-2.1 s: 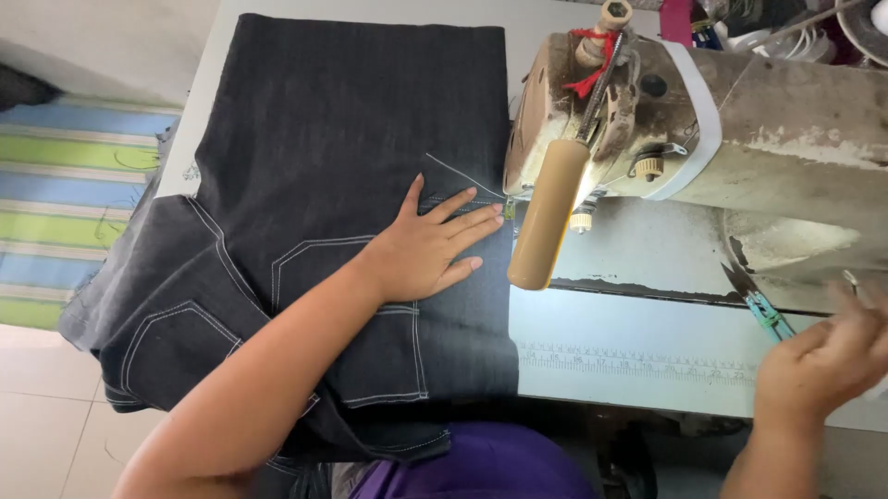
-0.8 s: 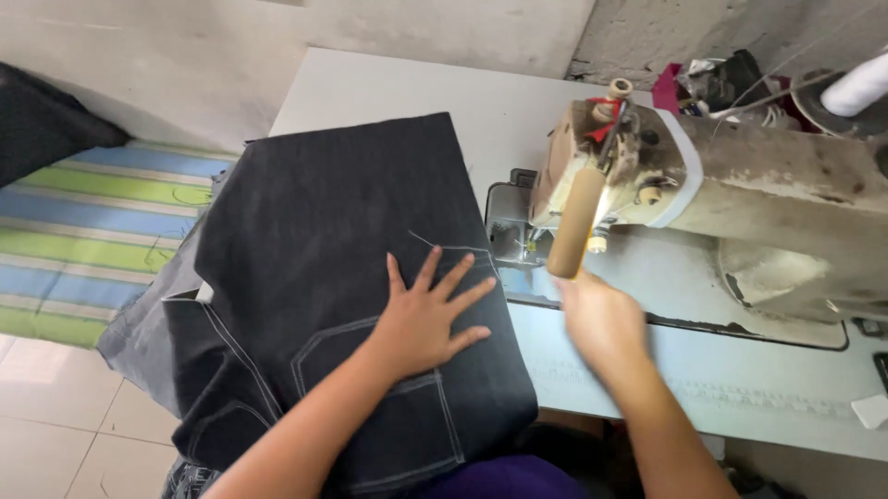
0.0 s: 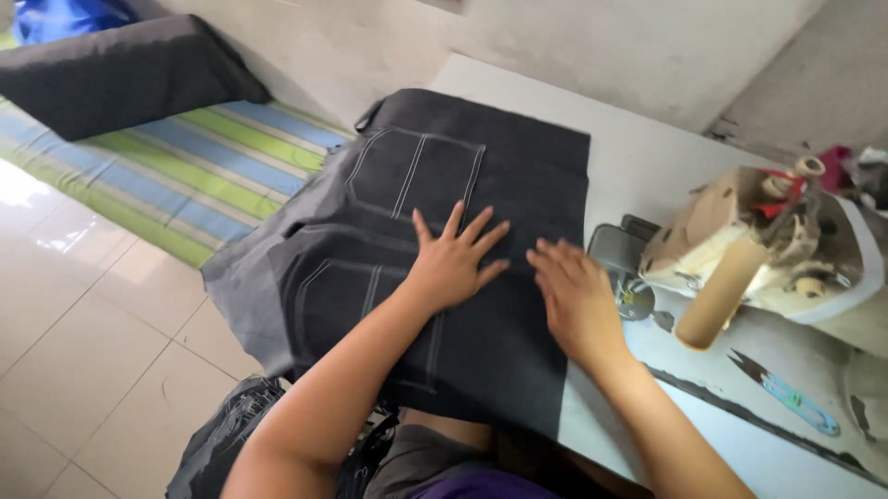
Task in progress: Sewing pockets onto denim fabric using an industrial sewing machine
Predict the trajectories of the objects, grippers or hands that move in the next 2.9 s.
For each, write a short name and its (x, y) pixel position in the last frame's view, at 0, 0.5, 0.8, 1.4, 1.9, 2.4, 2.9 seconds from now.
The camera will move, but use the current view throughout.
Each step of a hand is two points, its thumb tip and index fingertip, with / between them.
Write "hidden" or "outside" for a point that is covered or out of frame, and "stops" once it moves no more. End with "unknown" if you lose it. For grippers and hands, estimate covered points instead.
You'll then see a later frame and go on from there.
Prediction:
dark denim piece with stitched pockets: (437, 256) (419, 256) (415, 271) (482, 288) (473, 299) (279, 373) (104, 396)
left hand: (507, 266)/(508, 225) (435, 457)/(469, 449) (371, 361)/(378, 340) (395, 249)/(396, 220) (296, 288)/(280, 280) (27, 454)/outside outside
right hand: (543, 279)/(529, 255) (502, 355)/(503, 296) (536, 427)/(475, 396) (591, 397)/(615, 340) (573, 455)/(599, 414) (397, 246)/(366, 241) (136, 191)/(75, 116)

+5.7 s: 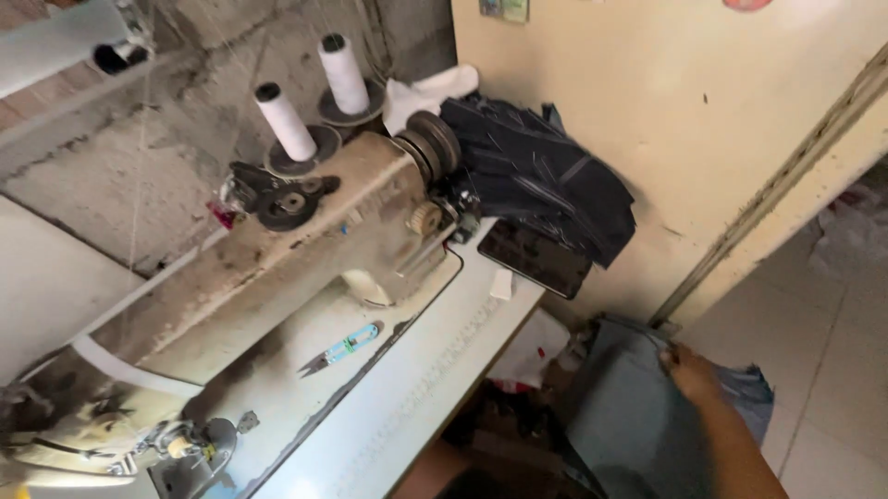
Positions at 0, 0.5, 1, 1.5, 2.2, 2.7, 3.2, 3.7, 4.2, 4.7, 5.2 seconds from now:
plain dark denim panel: (638, 409) (639, 369) outside outside outside outside outside outside outside outside outside
right hand: (655, 355)/(664, 352) (629, 373)/(633, 377) (462, 443)/(470, 437) (348, 401)/(332, 359) (296, 427)/(290, 390) (249, 452)/(239, 411) (381, 493)/outside (441, 496)/outside outside (291, 416)/(298, 384) (302, 433)/(294, 419)

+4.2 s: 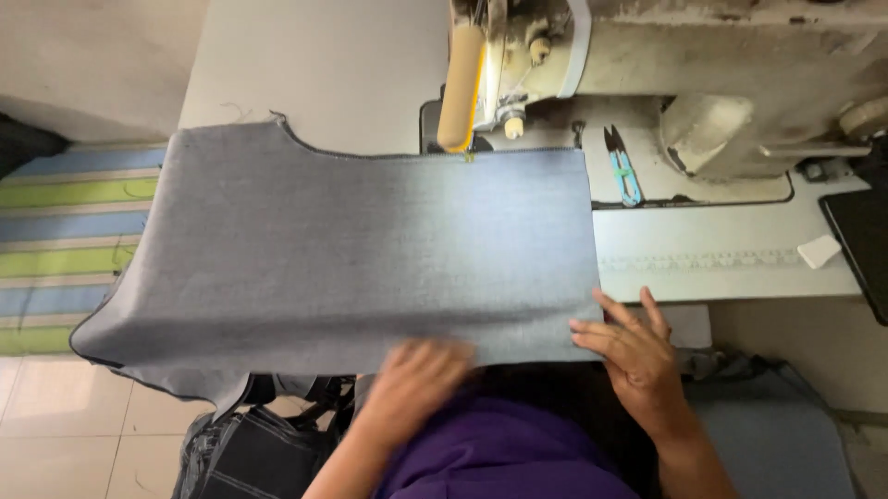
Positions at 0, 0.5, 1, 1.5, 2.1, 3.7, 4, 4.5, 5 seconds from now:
plain dark denim panel: (354, 256) (350, 244) (362, 234) (357, 229) (364, 224) (324, 153) (333, 202) (298, 200) (298, 205)
left hand: (439, 380)/(460, 352) (258, 188)/(250, 189) (293, 174)/(277, 178) (313, 180)/(309, 161) (323, 242)/(323, 210) unknown
right hand: (596, 340)/(576, 341) (583, 187)/(606, 168) (570, 207)/(565, 192) (564, 204)/(565, 186) (579, 241)/(583, 212) (647, 189)/(638, 191) (573, 242)/(554, 246) (522, 243)/(492, 252) (537, 267)/(473, 249)

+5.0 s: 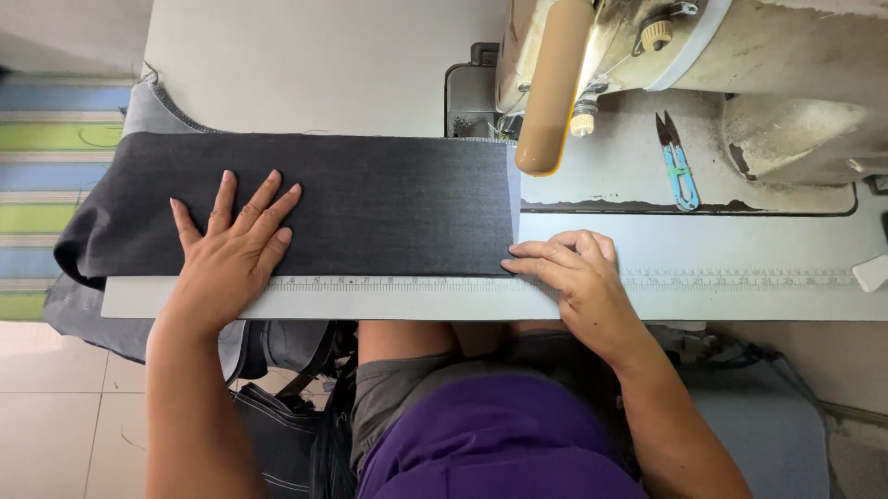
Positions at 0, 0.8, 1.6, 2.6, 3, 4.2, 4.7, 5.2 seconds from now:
plain dark denim panel: (298, 205) (316, 206) (302, 215) (300, 209) (398, 241) (323, 285) (311, 303) (184, 413)
white tailor's chalk: (871, 273) (871, 273) (664, 219) (695, 194) hidden hidden hidden hidden
left hand: (285, 232)/(297, 188) (339, 272)/(369, 270) (346, 277)/(371, 260) (375, 263)/(393, 224) (545, 343)/(567, 301) (422, 215)/(400, 214) (202, 368)/(179, 358) outside
right hand: (575, 288)/(504, 266) (632, 285)/(567, 259) (685, 257)/(663, 245) (649, 233)/(645, 230) (642, 243)/(640, 216) unknown

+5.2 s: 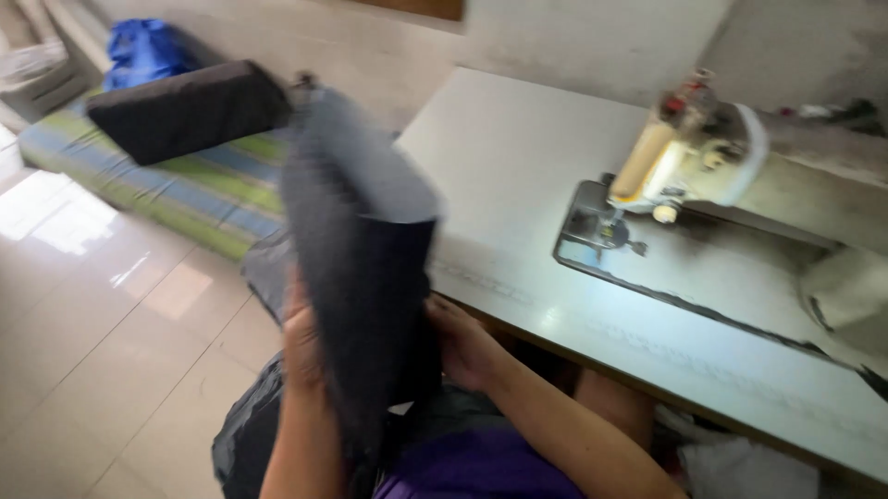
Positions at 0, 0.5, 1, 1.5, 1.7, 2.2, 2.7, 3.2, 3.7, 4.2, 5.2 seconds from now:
plain dark denim panel: (364, 270) (336, 313) (538, 338) (533, 339) (517, 328) (532, 327) (540, 329) (542, 331) (555, 322) stops
left hand: (413, 404)/(384, 392) (266, 321)/(244, 318) (387, 252)/(394, 240) (594, 255)/(591, 240) (568, 248)/(573, 242) (580, 256)/(579, 232) (595, 252)/(605, 229) (582, 275)/(580, 246) (583, 266)/(597, 243) (588, 266)/(598, 239) (588, 266)/(598, 233)
right hand: (427, 303)/(409, 286) (447, 315)/(439, 292) (730, 381)/(765, 366) (683, 323)/(682, 295) (651, 315)/(647, 289) (712, 334)/(708, 310) (717, 334)/(728, 335) (730, 348)/(723, 334) (747, 331)/(741, 316) (754, 324)/(744, 309) (751, 324)/(746, 310)

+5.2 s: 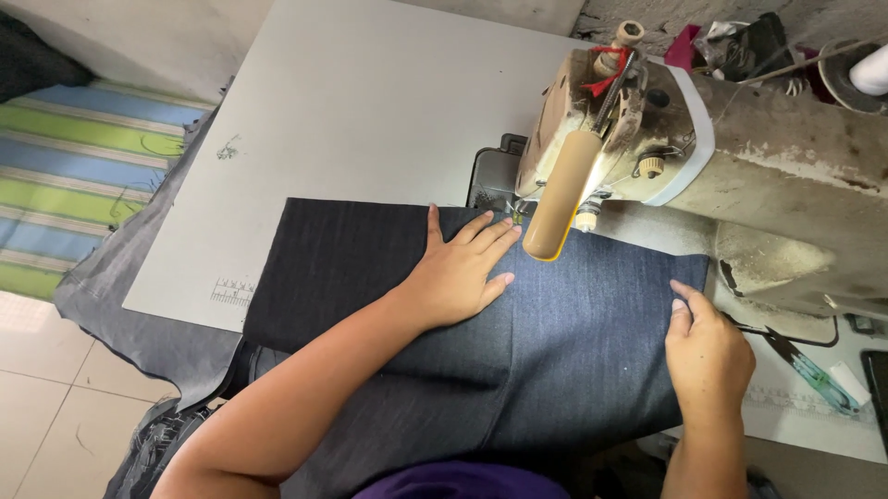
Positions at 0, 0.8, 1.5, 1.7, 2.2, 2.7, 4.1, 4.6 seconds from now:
plain dark denim panel: (479, 340) (478, 338) (479, 343) (486, 349) (494, 356) (478, 319) (464, 260) (466, 257)
left hand: (511, 277)/(517, 230) (510, 272)/(520, 232) (525, 323)/(533, 275) (531, 348)/(541, 287) (513, 367)/(523, 311) (507, 338)/(517, 280) (493, 270)/(518, 249) (499, 286)/(519, 272)
right hand: (683, 308)/(675, 287) (684, 303)/(675, 283) (600, 444)/(596, 469) (800, 443)/(740, 421) (674, 424)/(734, 385) (665, 379)/(715, 334) (659, 326)/(732, 278) (671, 319)/(714, 274)

